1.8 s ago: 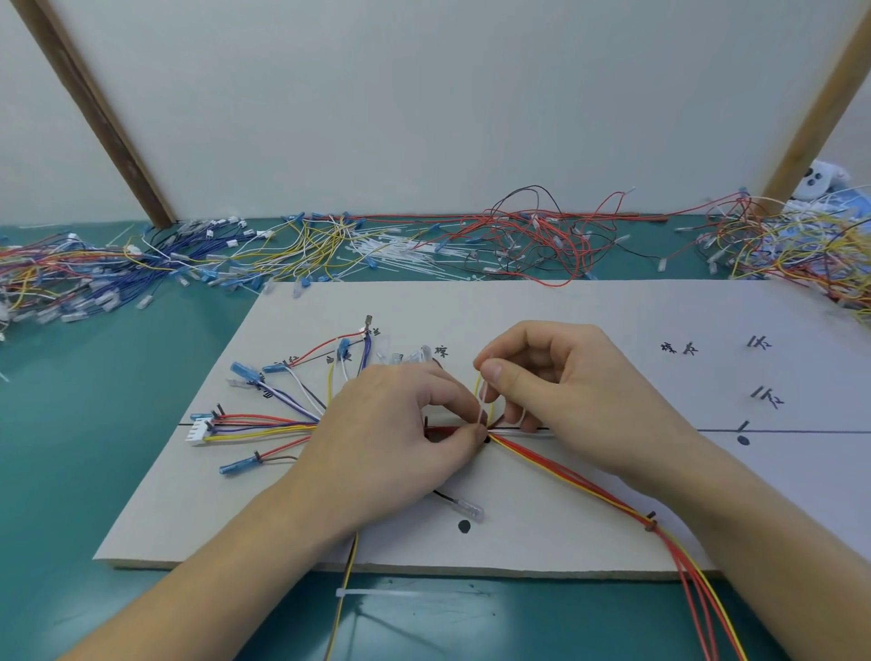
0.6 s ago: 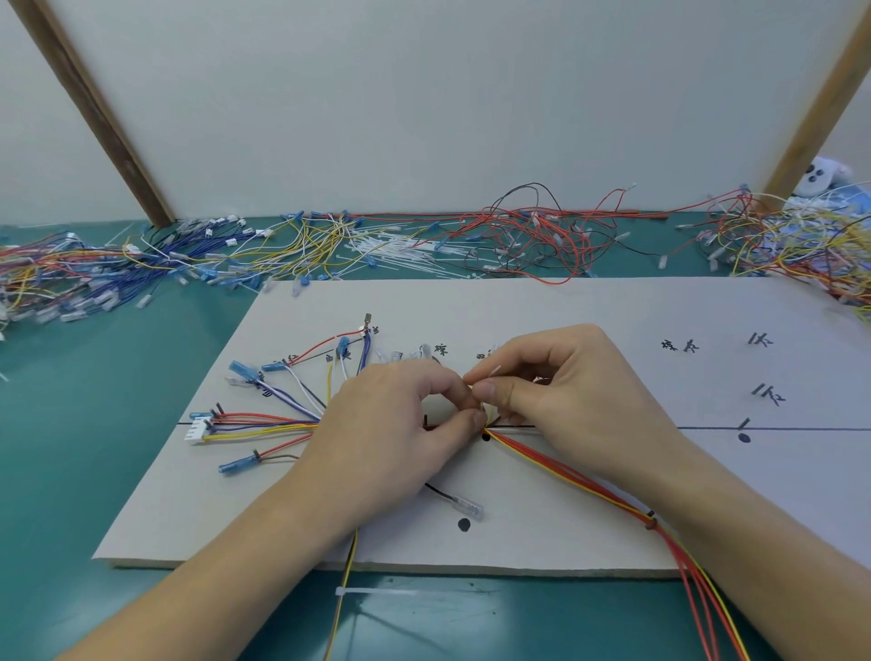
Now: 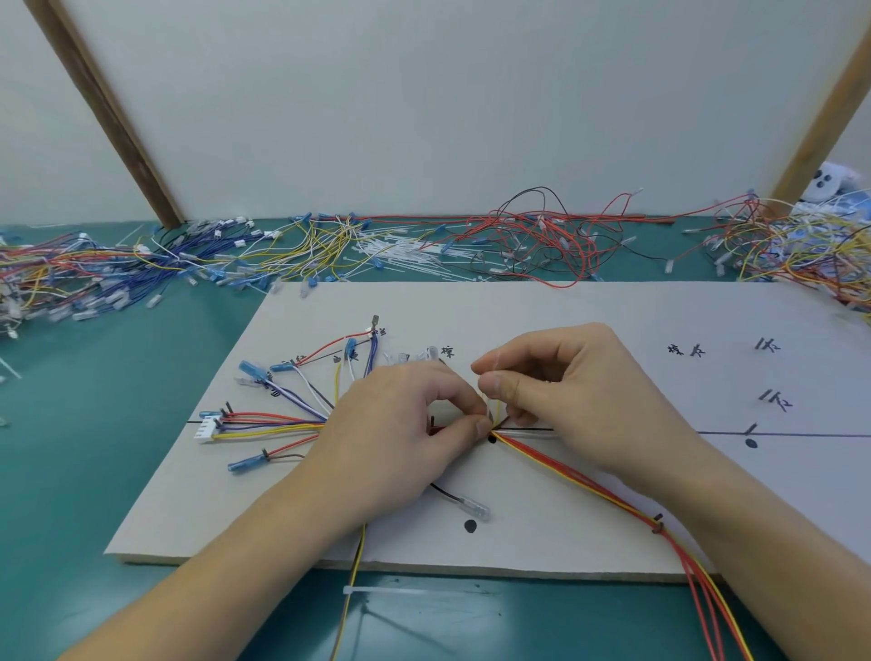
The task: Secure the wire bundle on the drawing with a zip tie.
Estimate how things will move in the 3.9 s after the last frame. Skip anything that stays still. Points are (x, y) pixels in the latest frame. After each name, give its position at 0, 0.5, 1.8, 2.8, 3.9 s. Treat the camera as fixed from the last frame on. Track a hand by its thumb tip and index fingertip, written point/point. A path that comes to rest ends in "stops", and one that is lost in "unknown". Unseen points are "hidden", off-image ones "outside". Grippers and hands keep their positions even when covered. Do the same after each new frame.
left hand: (487, 418)/(482, 426) (489, 421)/(483, 419) (494, 411)/(484, 418) (359, 267)/(387, 278) (329, 311)/(334, 317)
right hand: (489, 378)/(480, 373) (490, 384)/(495, 389) (494, 379)/(492, 384) (502, 350)/(493, 365) (456, 420)/(455, 450)

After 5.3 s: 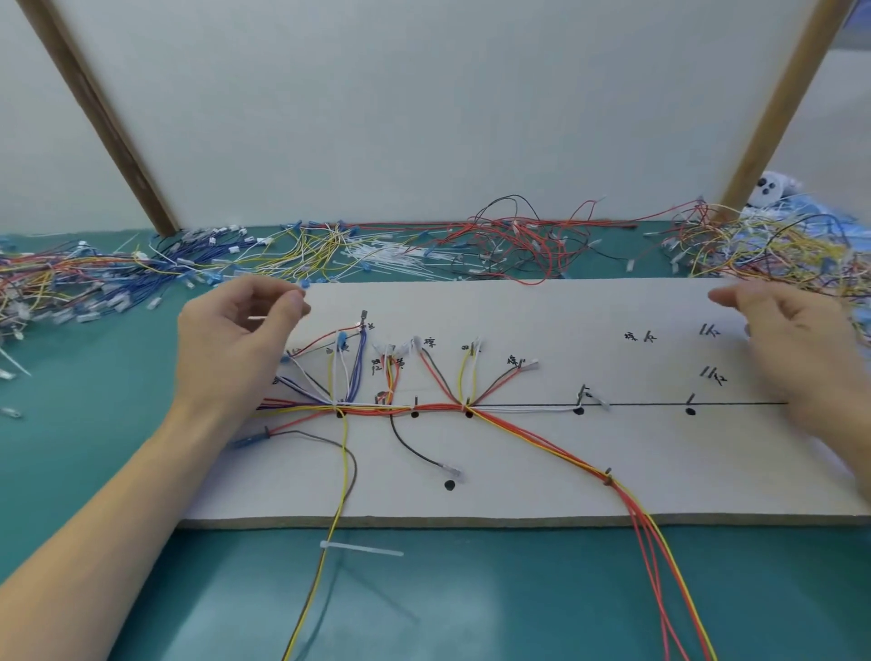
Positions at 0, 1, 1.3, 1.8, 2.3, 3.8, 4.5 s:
long yellow wire: (566, 457) (566, 457) (566, 457) (566, 457) (566, 457) (448, 382) (469, 401)
left hand: (294, 294)/(306, 294) (261, 328)/(271, 314) (190, 328)/(193, 314) (165, 342)/(178, 325) (373, 318)/(410, 309) (388, 398)/(397, 388) (393, 399)/(400, 398)
right hand: (747, 278)/(710, 293) (639, 319)/(621, 299) (577, 318)/(561, 302) (530, 322)/(513, 309) (514, 318)/(498, 315) (553, 378)/(497, 372) (577, 390)/(582, 405)

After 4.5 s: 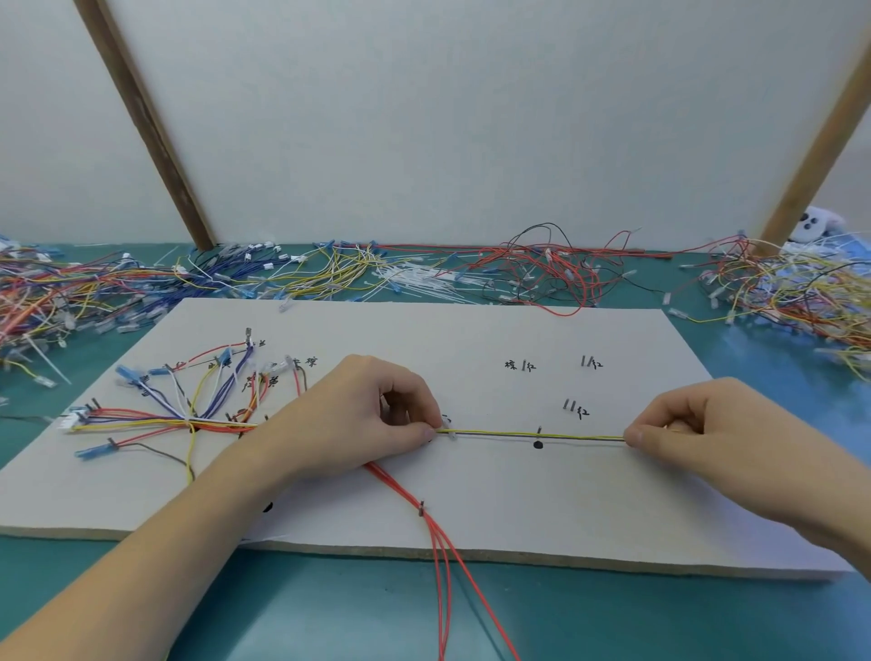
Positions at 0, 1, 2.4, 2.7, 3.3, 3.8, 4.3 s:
left hand: (429, 428)/(438, 428) (439, 429)/(454, 420) (426, 428)/(454, 421) (428, 428)/(451, 421) stops
right hand: (622, 430)/(628, 446) (659, 437)/(659, 447) (733, 444)/(728, 441) (721, 445)/(690, 426) (713, 454)/(698, 430) (690, 430)/(705, 443) (549, 492)/(558, 496)

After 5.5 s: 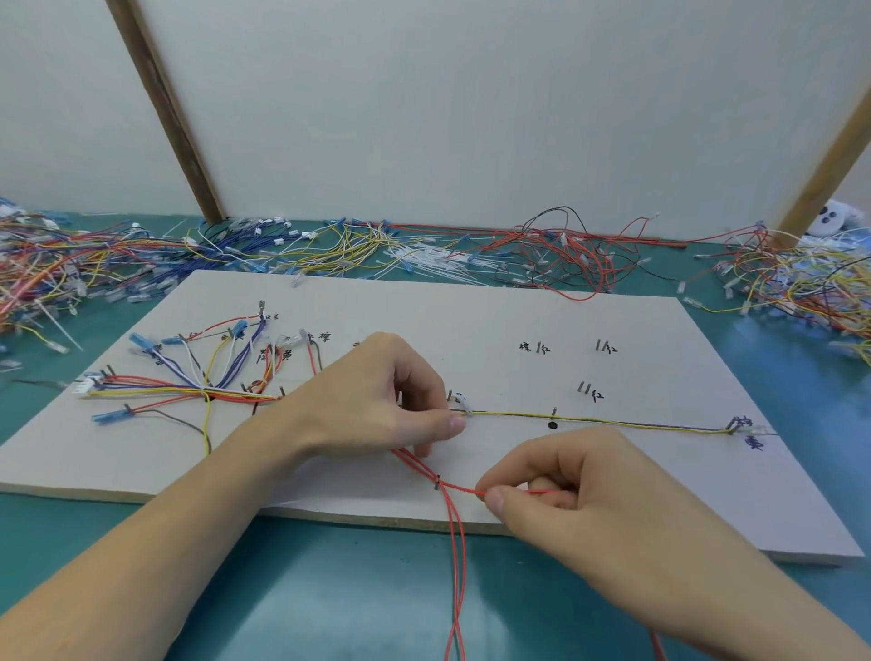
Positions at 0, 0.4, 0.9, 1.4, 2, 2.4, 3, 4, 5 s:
red wire with black lead: (467, 491) (471, 480) (465, 494) (442, 486) (469, 469) (450, 535) (472, 484) (505, 432) (525, 407)
left hand: (457, 421)/(436, 441) (440, 460)/(451, 458) (424, 473)/(447, 462) (426, 475)/(446, 463) (442, 443)/(454, 440) (422, 465)/(442, 463) (427, 453)/(442, 457) (428, 425)/(433, 431) (442, 416)/(462, 401)
right hand: (486, 488)/(476, 499) (514, 476)/(501, 486) (494, 495)/(479, 476) (442, 487)/(459, 487) (493, 504)/(460, 469) outside (503, 581)/(469, 574) (648, 609)/(518, 563) (658, 407)/(669, 433)

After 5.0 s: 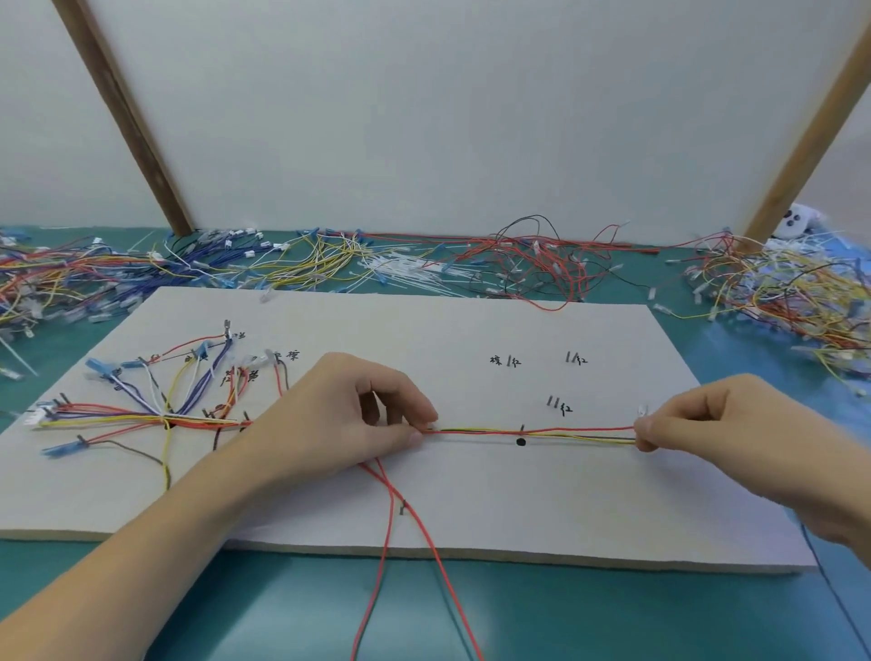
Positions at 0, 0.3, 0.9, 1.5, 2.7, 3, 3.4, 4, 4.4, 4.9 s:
red wire with black lead: (490, 431) (545, 428) (549, 430) (513, 387) (488, 378) (519, 399) stops
long black wire: (833, 597) (833, 597) (833, 597) hidden hidden (679, 530) (555, 467) (612, 438) stops
left hand: (414, 435)/(433, 420) (470, 421)/(487, 419) (507, 425)/(532, 422) (512, 423)/(536, 422) (516, 427)/(498, 408) (518, 428)/(516, 382) (515, 426)/(533, 416) (515, 426)/(532, 421) stops
right hand: (626, 421)/(637, 447) (634, 413)/(653, 440) (630, 386)/(650, 414) (520, 341)/(520, 360) (515, 382)/(524, 401) (535, 410)/(548, 441) (582, 490)/(553, 483) (717, 438)/(715, 439) (710, 425)/(698, 437) (708, 427)/(697, 439)

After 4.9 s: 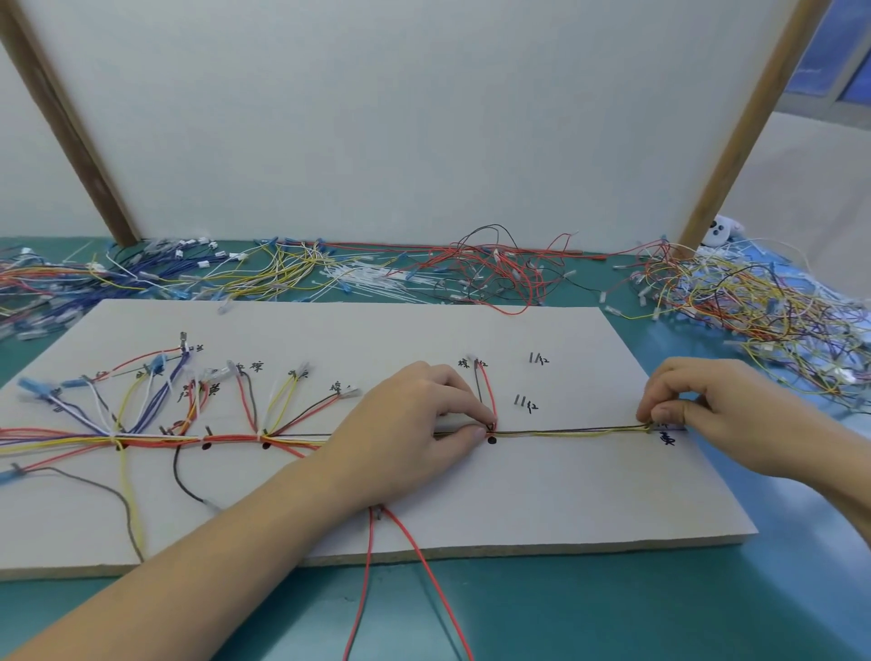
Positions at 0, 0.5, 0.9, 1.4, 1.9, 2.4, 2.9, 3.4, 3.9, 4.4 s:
red wire: (369, 559) (369, 559) (369, 559) (369, 559) (369, 559) (373, 547) (350, 506) (438, 475) (510, 435) (508, 411)
left hand: (482, 425)/(498, 421) (481, 425)/(499, 419) (482, 427)/(494, 419) (403, 335)/(429, 329) (362, 391)/(382, 385) (367, 485)/(372, 482) (341, 500)/(348, 483) (364, 467)/(365, 459) (456, 419)/(469, 416) (485, 424)/(505, 424)
right hand: (656, 416)/(647, 427) (656, 427)/(650, 432) (661, 445)/(657, 433) (636, 428)/(638, 428) (352, 530)/(384, 500) (352, 505)/(373, 498) (340, 520)/(352, 513) (467, 548)/(442, 544) (535, 430)/(542, 446) (512, 395)/(514, 386)

